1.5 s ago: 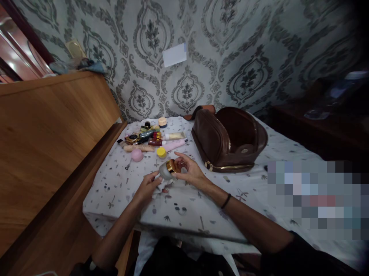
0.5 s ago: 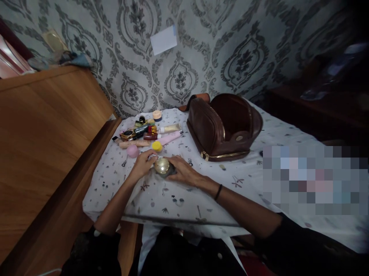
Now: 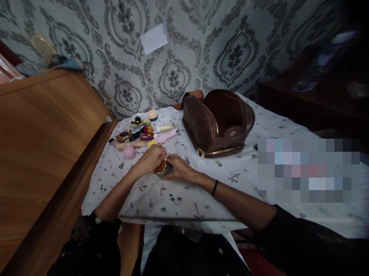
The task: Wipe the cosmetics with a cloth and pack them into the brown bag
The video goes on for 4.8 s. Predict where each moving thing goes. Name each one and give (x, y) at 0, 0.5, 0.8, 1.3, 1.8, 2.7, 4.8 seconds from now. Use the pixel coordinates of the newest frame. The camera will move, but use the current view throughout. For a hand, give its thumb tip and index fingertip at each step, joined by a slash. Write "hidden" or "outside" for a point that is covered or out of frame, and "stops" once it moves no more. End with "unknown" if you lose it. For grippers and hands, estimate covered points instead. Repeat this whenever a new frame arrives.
white wiping cloth: (152, 160) (155, 164) (157, 166) (149, 167) (165, 162) (145, 165) (147, 169)
left hand: (166, 154)/(166, 159) (168, 171)/(169, 179) (155, 178)/(161, 182) (147, 165)/(149, 165) (162, 162)/(167, 165) (146, 159)/(147, 159) (147, 164)/(149, 165)
right hand: (162, 178)/(163, 167) (164, 175)/(165, 170) (162, 178)/(161, 167) (163, 179)/(160, 165) (163, 178)/(165, 168) (158, 179)/(158, 162) (207, 129)/(211, 127)

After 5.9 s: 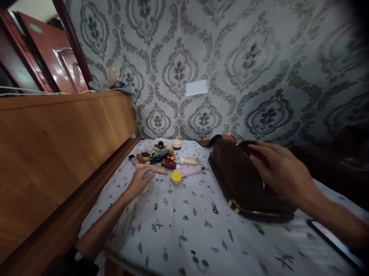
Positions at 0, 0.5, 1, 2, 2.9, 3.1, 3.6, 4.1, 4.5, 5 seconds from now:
white wiping cloth: hidden hidden hidden (169, 205) (188, 200) (193, 209) (189, 213) (186, 204) (185, 200) (175, 203)
pink jar with rose-gold band: hidden hidden hidden (182, 205) (188, 207) (190, 209) (186, 206) (186, 207) (185, 207) (184, 205)
left hand: (154, 172)/(155, 174) (152, 146)/(151, 143) unknown
right hand: (251, 157)/(246, 151) (190, 202)/(182, 195) (190, 200)/(184, 198) (183, 219)/(182, 199) (182, 218)/(185, 202) (182, 218)/(186, 203) (182, 220)/(184, 200) stops

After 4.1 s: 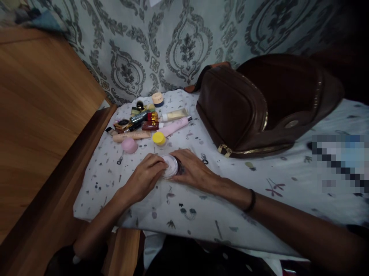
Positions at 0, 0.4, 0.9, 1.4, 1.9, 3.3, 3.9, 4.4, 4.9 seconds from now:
white wiping cloth: (167, 165) (166, 160) (156, 167) (158, 173) (167, 175) (159, 159) (151, 173) (163, 163) (169, 169)
left hand: (164, 169)/(171, 169) (165, 157)/(169, 158) (154, 165)/(158, 164) (156, 178)/(161, 175) (163, 178)/(170, 176) (158, 157)/(162, 157) (153, 170)/(156, 170) (162, 160)/(168, 160) (165, 187)/(178, 186)

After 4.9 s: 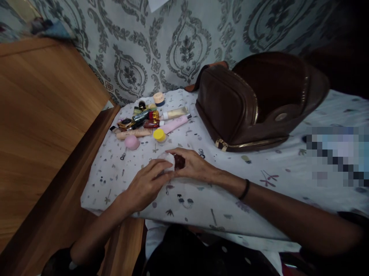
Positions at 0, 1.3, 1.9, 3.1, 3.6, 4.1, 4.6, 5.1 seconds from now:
white wiping cloth: (168, 161) (153, 161) (150, 161) (171, 159) (171, 156) (169, 161) (171, 163) (173, 165)
pink jar with rose-gold band: (175, 162) (169, 167) (167, 165) (175, 161) (177, 158) (173, 151) (175, 151) (179, 151)
left hand: (164, 177)/(176, 176) (159, 159)/(160, 157) (154, 159)/(157, 157) (164, 164)/(175, 161) (163, 163)/(174, 161) (165, 174)/(175, 170) (165, 173)/(177, 171) (167, 171)/(178, 170)
right hand: (168, 175)/(164, 153) (167, 179)/(162, 157) (166, 179)/(160, 155) (170, 174)/(166, 146) (173, 169)/(164, 142) (175, 165)/(170, 143) (172, 155)/(169, 144) (176, 162)/(180, 142)

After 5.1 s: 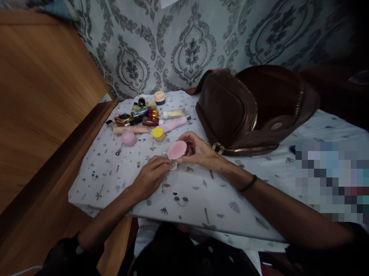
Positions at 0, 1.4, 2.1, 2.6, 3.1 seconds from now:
pink jar with rose-gold band: (178, 150) (174, 164) stops
left hand: (165, 169)/(176, 168) (163, 153)/(170, 155) (158, 162)/(163, 164) (165, 171)/(169, 176) (160, 164)/(163, 166)
right hand: (176, 161)/(180, 141) (170, 180)/(173, 130) (171, 179)/(163, 149) (171, 178)/(166, 151) (174, 179)/(168, 155)

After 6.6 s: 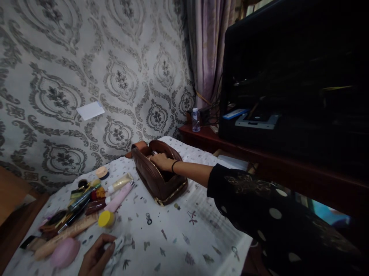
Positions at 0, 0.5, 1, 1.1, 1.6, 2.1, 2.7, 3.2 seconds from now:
white wiping cloth: (118, 250) (113, 254) (114, 252) (113, 251) (111, 253) (148, 274) outside outside
left hand: (115, 242)/(114, 243) (115, 242)/(113, 244) (112, 245)/(115, 240) (111, 245)/(116, 240) (109, 242)/(116, 231) (148, 246)/(150, 233) (170, 254)/(168, 253) (142, 249)/(147, 240)

